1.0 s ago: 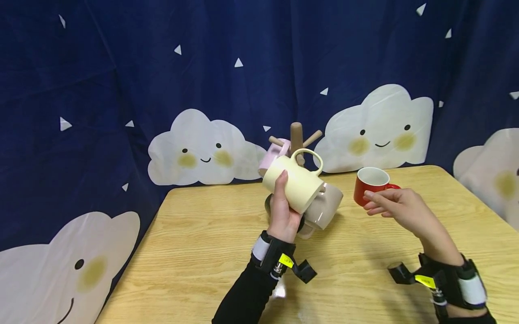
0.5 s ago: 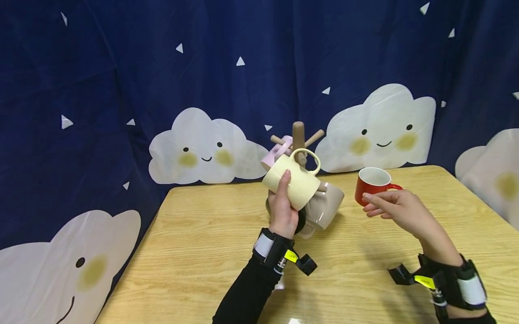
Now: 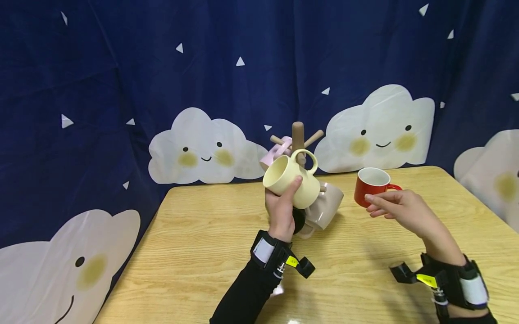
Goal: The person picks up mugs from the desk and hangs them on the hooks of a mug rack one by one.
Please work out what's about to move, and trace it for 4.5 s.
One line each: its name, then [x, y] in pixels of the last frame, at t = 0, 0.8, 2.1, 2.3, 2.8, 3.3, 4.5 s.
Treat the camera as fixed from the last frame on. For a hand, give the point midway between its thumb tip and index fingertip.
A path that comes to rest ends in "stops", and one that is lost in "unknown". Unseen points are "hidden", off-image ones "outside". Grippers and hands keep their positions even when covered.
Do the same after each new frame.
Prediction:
left hand: [290, 172] [279, 176] [236, 195] [247, 217] [248, 219] [249, 220] [253, 222]
right hand: [368, 199] [365, 202] [375, 199] [372, 207] [370, 214] [371, 217] [293, 133]

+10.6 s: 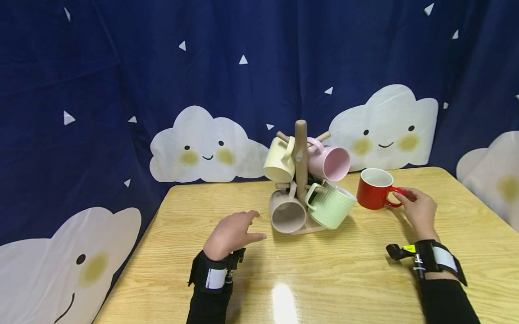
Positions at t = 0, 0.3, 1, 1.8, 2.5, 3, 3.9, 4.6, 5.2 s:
red mug with white inside: [375, 189] [375, 189] [410, 156] [359, 191] [300, 226] [296, 227] [294, 226] [287, 218] [289, 192]
left hand: [265, 226] [265, 227] [264, 226] [263, 225] [265, 222] [265, 189] [303, 211] [291, 203] [284, 182]
right hand: [400, 191] [400, 193] [441, 166] [405, 184] [334, 212] [329, 215] [325, 212] [381, 182] [386, 185]

